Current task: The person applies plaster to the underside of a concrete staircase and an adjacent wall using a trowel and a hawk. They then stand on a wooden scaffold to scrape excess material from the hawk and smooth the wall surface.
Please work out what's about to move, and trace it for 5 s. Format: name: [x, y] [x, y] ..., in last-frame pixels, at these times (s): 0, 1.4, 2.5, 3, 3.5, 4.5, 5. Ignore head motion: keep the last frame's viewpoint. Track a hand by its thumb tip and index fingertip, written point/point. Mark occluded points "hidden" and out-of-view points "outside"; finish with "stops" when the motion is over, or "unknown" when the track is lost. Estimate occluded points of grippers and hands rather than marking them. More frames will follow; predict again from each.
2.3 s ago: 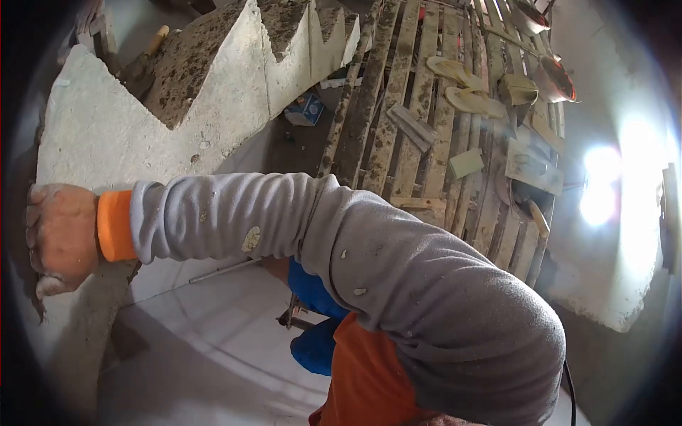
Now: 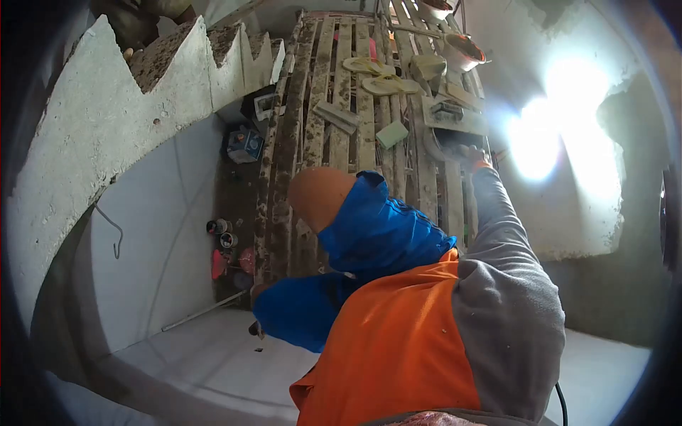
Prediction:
pointed steel trowel with wooden handle: [460, 148] hidden hidden hidden hidden [271, 202] [348, 63]

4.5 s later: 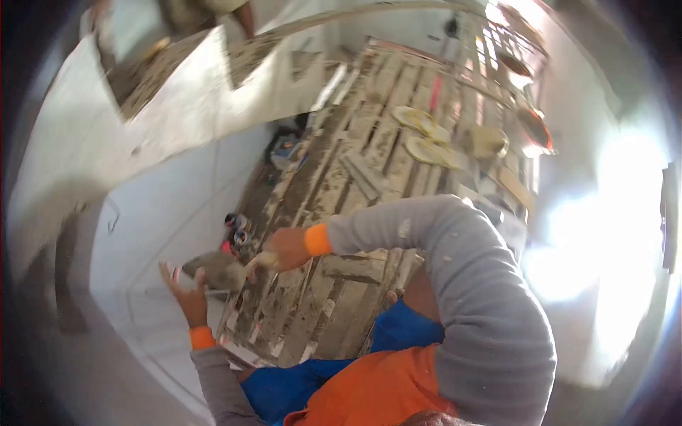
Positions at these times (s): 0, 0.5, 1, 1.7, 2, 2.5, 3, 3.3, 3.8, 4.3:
pointed steel trowel with wooden handle: [224, 272] [360, 129] [534, 124] [525, 119] [526, 119] [517, 102] [350, 129] [208, 218] [173, 254] [141, 292]
left hand: [196, 271]/[167, 263] [217, 284]/[210, 274] [181, 288]/[170, 273] [155, 352]/[134, 337] [158, 360]/[137, 346] [171, 393]/[153, 386] unknown
right hand: [278, 270]/[278, 260] [408, 169]/[401, 146] [542, 129]/[547, 129] [531, 122]/[538, 127] [535, 130]/[541, 131] [521, 137]/[528, 133] [375, 152]/[366, 128] [263, 231]/[250, 209] [215, 267]/[202, 256] [172, 308]/[169, 297]

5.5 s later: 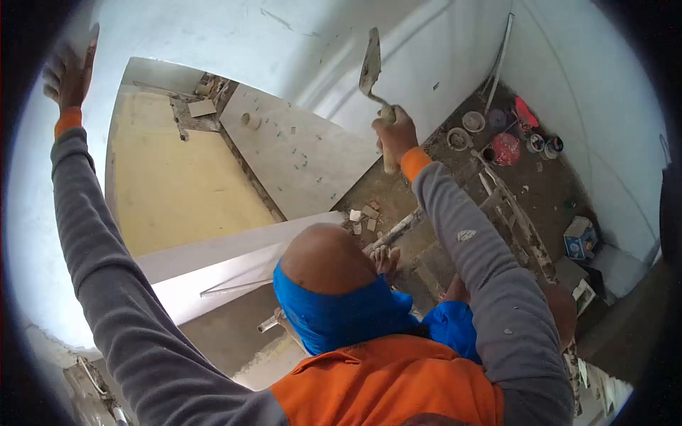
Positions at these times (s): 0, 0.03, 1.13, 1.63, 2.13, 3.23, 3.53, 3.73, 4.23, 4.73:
pointed steel trowel with wooden handle: [370, 79] [368, 78] [322, 80] [309, 83] [367, 62] [543, 133] [553, 132] [548, 127] [557, 127] [556, 134]
right hand: [375, 121]/[379, 116] [374, 122]/[378, 118] [324, 117]/[332, 110] [316, 123]/[324, 115] [371, 110]/[376, 104] [530, 234]/[536, 215] [533, 242]/[540, 216] [533, 240]/[541, 213] [533, 243]/[544, 211] [531, 246]/[541, 217]

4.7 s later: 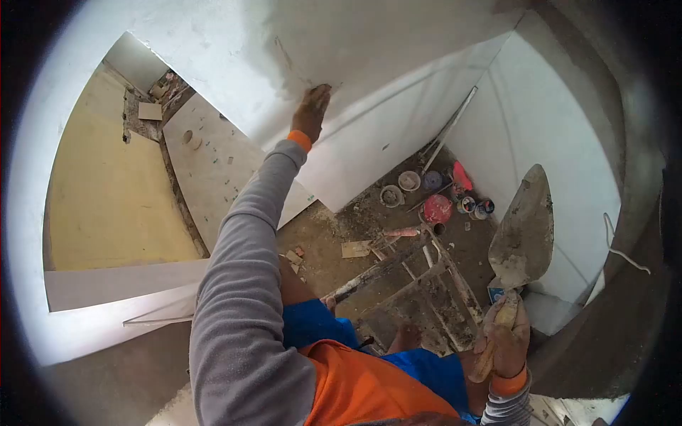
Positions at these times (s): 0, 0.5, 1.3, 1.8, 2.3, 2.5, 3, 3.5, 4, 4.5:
pointed steel trowel with wooden handle: [522, 242] [526, 250] [526, 253] [562, 269] [545, 255] [547, 252] hidden hidden hidden hidden
left hand: [320, 122]/[328, 94] [311, 133]/[319, 107] [328, 182]/[335, 159] [455, 226]/[478, 205] [436, 224]/[456, 202] [444, 215]/[459, 191] [438, 189]/[449, 163] [430, 186]/[441, 162] [417, 187]/[428, 162] [421, 189]/[432, 164]
right hand: [493, 323]/[499, 300] [494, 330]/[501, 308] [496, 336]/[502, 315] [508, 347]/[517, 323] [503, 320]/[505, 308] [513, 316]/[509, 305] unknown

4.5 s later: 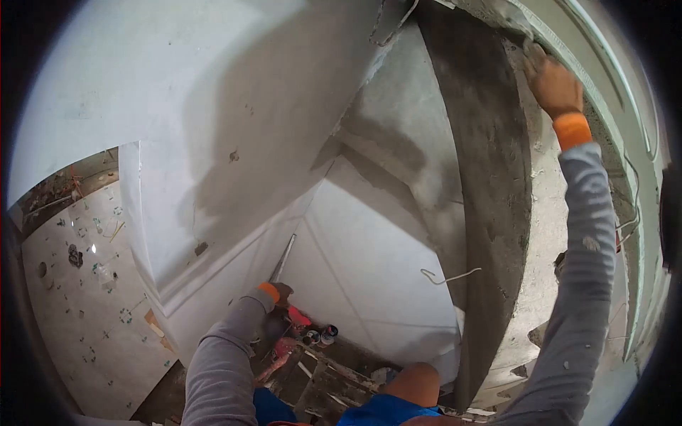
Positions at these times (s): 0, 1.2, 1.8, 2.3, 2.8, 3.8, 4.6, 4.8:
pointed steel trowel with wooden handle: [521, 35] [499, 27] [543, 60] [565, 92] [584, 117] [611, 158] [618, 153] [620, 164]
left hand: [288, 308]/[290, 290] [278, 308]/[277, 289] [278, 308]/[275, 289] [272, 309]/[270, 291] [270, 308]/[267, 289] [271, 312]/[268, 292] [271, 310]/[269, 289] [273, 313]/[271, 295]
right hand: [528, 62]/[535, 50] [502, 51]/[510, 44] [546, 85]/[554, 73] [568, 119]/[577, 110] [586, 143]/[594, 135] [619, 195]/[626, 186] [625, 198]/[632, 186] [626, 206]/[634, 196]

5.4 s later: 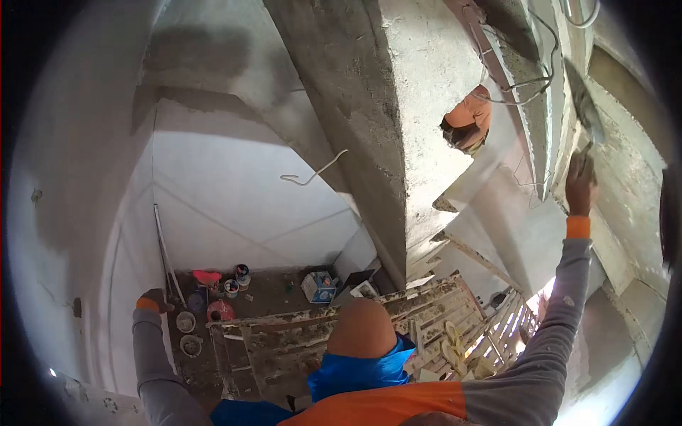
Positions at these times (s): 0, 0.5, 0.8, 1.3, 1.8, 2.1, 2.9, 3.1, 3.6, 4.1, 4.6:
pointed steel trowel with wooden handle: [585, 111] [526, 74] [528, 76] [529, 72] [533, 79] [537, 88] [545, 109] [548, 115] [513, 192] [464, 145] [460, 141]
left hand: [174, 311]/[162, 293] [166, 317]/[153, 298] [177, 317]/[166, 299] [180, 317]/[170, 298] [182, 315]/[172, 296] [184, 315]/[174, 296] [189, 321]/[179, 302] [189, 319]/[177, 301] [186, 316]/[175, 298] [186, 302]/[180, 284] [214, 294]/[205, 273]
right hand: [573, 157]/[580, 151] [534, 114]/[541, 108] [539, 116]/[545, 111] [538, 116]/[544, 112] [541, 121]/[547, 114] [553, 133]/[557, 130] [558, 152]/[563, 148] [565, 156]/[570, 154] [489, 215]/[491, 215] [466, 161]/[474, 156] [464, 151]/[471, 153]

